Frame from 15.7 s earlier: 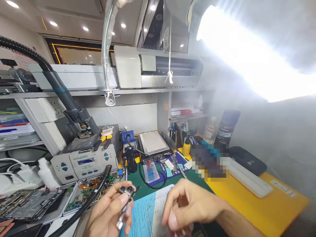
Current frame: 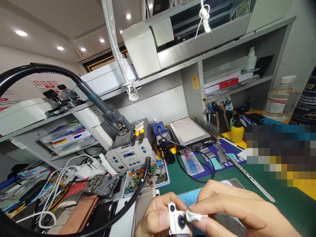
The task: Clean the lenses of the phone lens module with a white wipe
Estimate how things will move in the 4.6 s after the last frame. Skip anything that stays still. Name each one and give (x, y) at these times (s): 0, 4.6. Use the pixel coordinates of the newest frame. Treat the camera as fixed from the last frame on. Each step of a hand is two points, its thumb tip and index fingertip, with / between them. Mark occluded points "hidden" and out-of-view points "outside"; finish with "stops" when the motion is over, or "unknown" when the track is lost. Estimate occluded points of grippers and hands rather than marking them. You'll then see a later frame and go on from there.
silver phone camera lens module: (178, 219) (186, 222)
left hand: (169, 213)/(186, 214) (178, 218)/(191, 222)

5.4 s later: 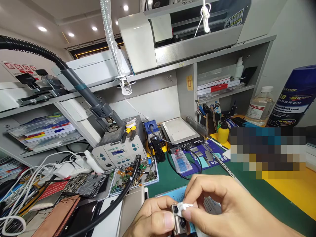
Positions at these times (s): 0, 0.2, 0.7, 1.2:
silver phone camera lens module: (179, 220) (179, 220) (174, 224) (171, 235)
white cleaning wipe: (185, 208) (185, 208) (182, 217) (180, 227)
left hand: (174, 217)/(182, 220) (173, 220)/(182, 223) (167, 228)/outside outside/(173, 206)

